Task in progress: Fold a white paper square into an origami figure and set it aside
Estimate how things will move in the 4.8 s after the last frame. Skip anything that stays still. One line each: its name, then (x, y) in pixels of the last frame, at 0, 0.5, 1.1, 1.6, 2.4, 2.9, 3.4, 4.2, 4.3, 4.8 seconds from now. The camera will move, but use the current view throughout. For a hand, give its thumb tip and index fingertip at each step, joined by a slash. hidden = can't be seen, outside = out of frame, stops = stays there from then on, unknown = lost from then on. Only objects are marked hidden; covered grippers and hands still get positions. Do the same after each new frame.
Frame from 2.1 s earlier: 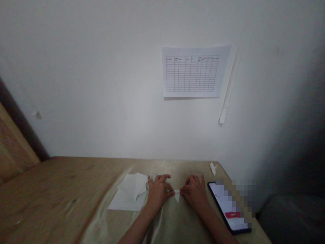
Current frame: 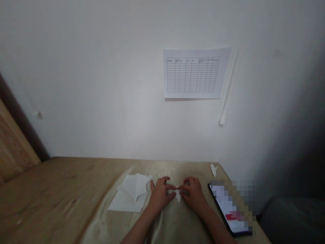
left hand: (175, 195)/(177, 190) (175, 194)/(176, 190) (175, 193)/(177, 190) (174, 190)/(174, 191) (175, 194)/(177, 190) (175, 195)/(176, 190) (178, 199)/(178, 197) stops
right hand: (182, 193)/(178, 189) (182, 193)/(178, 187) (182, 194)/(179, 187) (182, 194)/(179, 187) (182, 192)/(179, 190) (184, 195)/(180, 192) (184, 197)/(180, 195) stops

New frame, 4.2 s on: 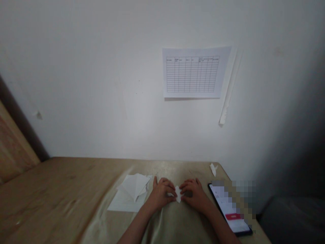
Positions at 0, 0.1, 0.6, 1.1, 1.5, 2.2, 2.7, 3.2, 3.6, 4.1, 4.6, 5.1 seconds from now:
left hand: (177, 201)/(179, 198) (177, 202)/(179, 198) (177, 201)/(178, 198) (176, 200)/(177, 197) (175, 198)/(177, 196) (174, 193)/(176, 191) (176, 197)/(176, 186) (174, 191)/(176, 190) stops
right hand: (183, 198)/(181, 196) (183, 198)/(181, 196) (183, 198)/(181, 196) (182, 199)/(181, 196) (180, 202)/(180, 195) (181, 196)/(179, 194) (184, 193)/(179, 188) (182, 190)/(178, 186) (181, 189)/(179, 184) (183, 191)/(179, 184) (181, 190)/(179, 189) (183, 191)/(179, 188)

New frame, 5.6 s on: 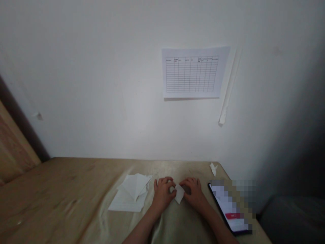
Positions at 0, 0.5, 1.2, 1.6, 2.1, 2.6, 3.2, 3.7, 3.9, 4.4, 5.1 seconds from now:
left hand: (175, 191)/(176, 188) (176, 201)/(176, 188) (178, 203)/(176, 186) (179, 206)/(176, 186) (178, 206)/(176, 186) (179, 206)/(176, 187) (178, 206)/(176, 187) (178, 192)/(176, 188) (177, 191)/(175, 188) (177, 189)/(176, 188) (176, 188)/(177, 185)

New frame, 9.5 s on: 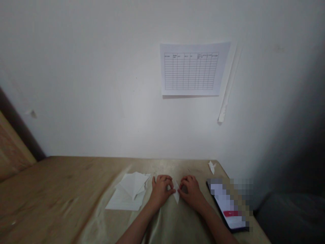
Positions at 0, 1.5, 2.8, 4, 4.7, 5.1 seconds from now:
left hand: (174, 190)/(173, 190) (171, 189)/(172, 177) (164, 186)/(166, 188) (175, 192)/(179, 184) (176, 191)/(175, 180) (177, 192)/(172, 178)

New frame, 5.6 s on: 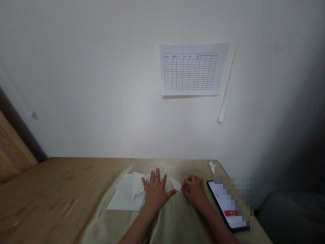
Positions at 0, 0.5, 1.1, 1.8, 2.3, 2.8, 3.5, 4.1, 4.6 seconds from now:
small white folded origami paper: (176, 184) (175, 184) (176, 185) (176, 185) (177, 186) (176, 186) (175, 188) (180, 178) (177, 182)
left hand: (175, 190)/(167, 174) (178, 193)/(181, 182) (179, 193)/(174, 177) (174, 191)/(169, 172) (176, 191)/(177, 180) (173, 186)/(173, 178) (168, 187)/(169, 186) (170, 184)/(172, 177) (174, 188)/(174, 182)
right hand: (184, 189)/(183, 187) (183, 188)/(183, 187) (183, 188)/(183, 187) (184, 189)/(184, 188) (185, 189)/(183, 186) (184, 189)/(183, 186) (184, 189)/(182, 188) (189, 182)/(187, 183) (183, 188)/(180, 190)

